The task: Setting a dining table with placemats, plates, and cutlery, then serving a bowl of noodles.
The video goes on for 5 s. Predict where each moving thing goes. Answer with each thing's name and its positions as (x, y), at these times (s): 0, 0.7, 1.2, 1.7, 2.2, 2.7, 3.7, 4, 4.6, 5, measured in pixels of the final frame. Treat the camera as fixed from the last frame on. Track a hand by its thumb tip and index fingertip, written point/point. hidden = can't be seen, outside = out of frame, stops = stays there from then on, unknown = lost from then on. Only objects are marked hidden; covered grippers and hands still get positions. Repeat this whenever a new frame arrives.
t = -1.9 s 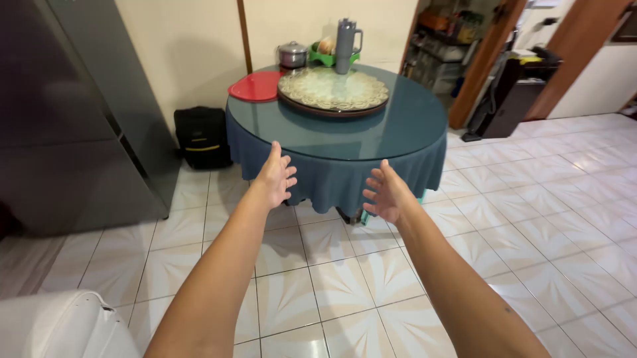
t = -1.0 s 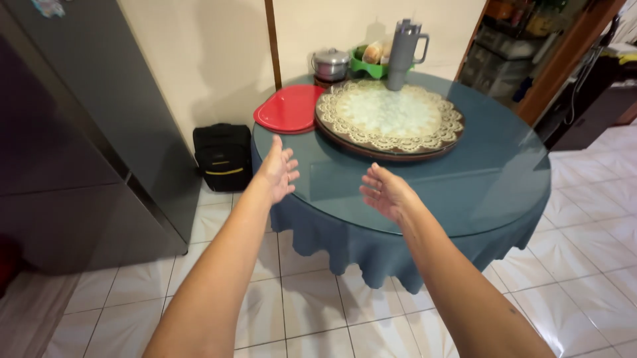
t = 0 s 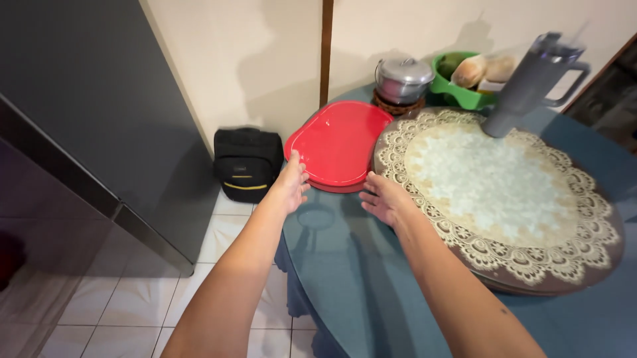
bright red oval placemat: (338, 142) (352, 150) (356, 153) (346, 162) (373, 275) (455, 347) outside outside stops
left hand: (294, 150)/(302, 165) (319, 154)/(316, 162) (314, 162)/(315, 161) (309, 163)/(315, 162) (327, 197)/(327, 193) (370, 276)/(370, 265) (411, 301)/(385, 304) (379, 226)/(363, 228) (316, 173)/(307, 163) (315, 156)/(314, 152)
right hand: (370, 175)/(364, 178) (369, 194)/(378, 203) (382, 201)/(384, 204) (372, 218)/(391, 214) (455, 322)/(472, 302) outside outside (459, 285)/(457, 286) (360, 198)/(378, 203) (372, 199)/(377, 202)

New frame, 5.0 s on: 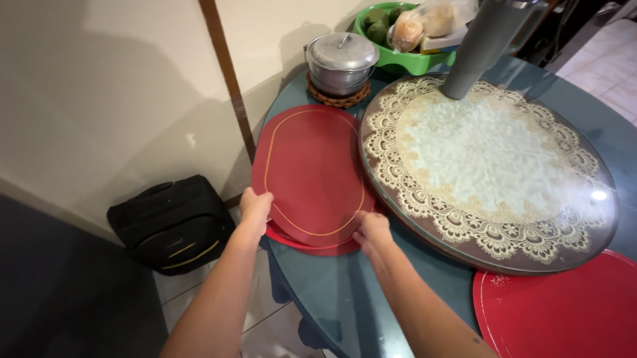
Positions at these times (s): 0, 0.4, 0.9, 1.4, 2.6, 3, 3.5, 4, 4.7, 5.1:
maroon oval placemat with gold line: (314, 176) (314, 186) (368, 295) outside outside outside outside outside outside outside
left hand: (271, 195)/(264, 188) (249, 190)/(254, 189) (221, 214)/(262, 207) (435, 315)/(438, 299) (629, 239)/(624, 228) outside outside (626, 259)/(626, 232) (621, 244)/(620, 227) (625, 244)/(624, 227)
right hand: (358, 212)/(361, 211) (358, 239)/(362, 227) (460, 304)/(447, 286) outside outside outside outside outside outside outside

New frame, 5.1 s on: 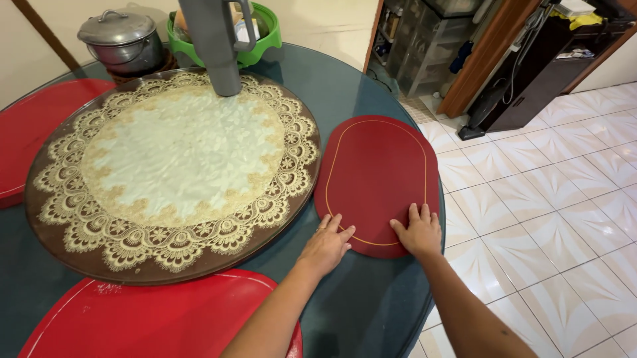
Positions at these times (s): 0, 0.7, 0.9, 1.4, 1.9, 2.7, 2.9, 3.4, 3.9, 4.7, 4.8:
bright red oval placemat: (164, 325) outside outside outside outside outside outside outside hidden hidden hidden
left hand: (348, 246)/(353, 228) (267, 303)/(275, 270) (192, 334)/(201, 312) (129, 334)/(111, 295) (128, 343)/(103, 304) (239, 353)/(241, 305) (289, 353)/(306, 324) outside unknown
right hand: (392, 219)/(414, 201) (332, 253)/(341, 234) (297, 283)/(305, 267) (234, 354)/(275, 300) (239, 343)/(272, 288) outside/(335, 353) outside outside unknown

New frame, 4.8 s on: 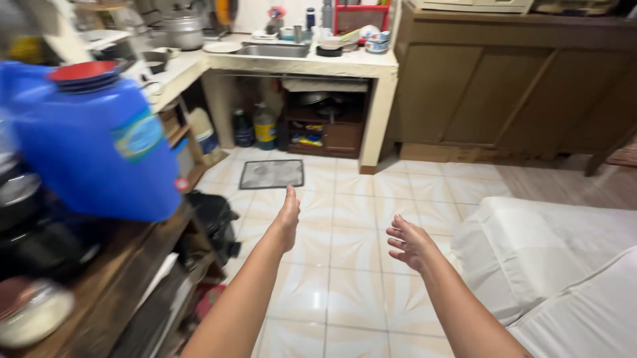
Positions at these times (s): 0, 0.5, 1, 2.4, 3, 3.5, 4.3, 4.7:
left hand: (289, 187)/(295, 197) (359, 112)/(357, 126) (397, 77)/(395, 94) outside outside outside outside outside
right hand: (395, 214)/(390, 222) (435, 146)/(430, 154) (460, 93)/(455, 109) outside outside outside outside outside

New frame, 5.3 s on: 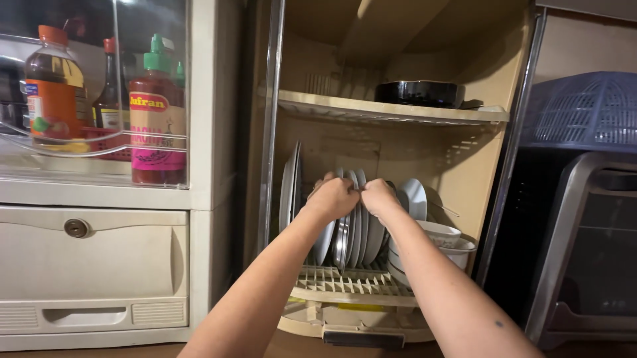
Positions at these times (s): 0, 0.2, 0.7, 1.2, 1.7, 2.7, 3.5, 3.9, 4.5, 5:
pair of white floral plates: (362, 221) (362, 221) (363, 220) (365, 218) (365, 213) (416, 213) (439, 270) outside outside outside
left hand: (352, 191)/(351, 187) (355, 191)/(363, 183) (353, 191)/(356, 188) (355, 188)/(357, 194) (363, 212)/(357, 190) (388, 235)/(371, 191) (312, 214)/(322, 195) (253, 255)/(305, 250) (221, 315)/(272, 276) (203, 335)/(255, 294)
right hand: (357, 194)/(359, 197) (360, 192)/(356, 196) (364, 196)/(363, 197) (360, 192)/(362, 199) (360, 181)/(368, 186) (367, 170)/(373, 175) (358, 215)/(365, 217) (345, 349)/(361, 341) outside outside/(340, 337)

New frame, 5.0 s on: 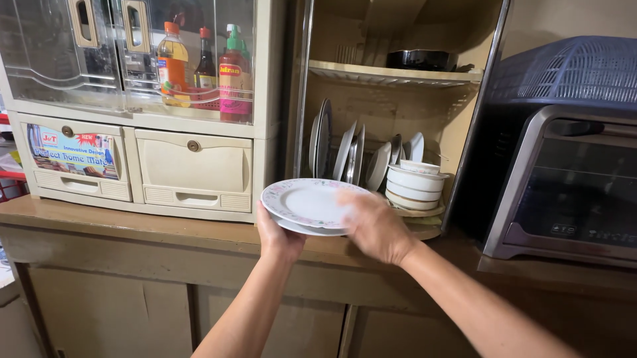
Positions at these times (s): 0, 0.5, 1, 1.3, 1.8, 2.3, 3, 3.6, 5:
pair of white floral plates: (318, 206) (307, 219) (265, 243) (188, 275) outside outside hidden hidden hidden
left hand: (258, 201)/(288, 187) (242, 216)/(274, 199) (202, 244)/(219, 238) (106, 298)/(121, 287) outside unknown
right hand: (345, 218)/(335, 199) (346, 217)/(345, 219) (302, 233)/(299, 229) (233, 256)/(230, 252) outside outside unknown

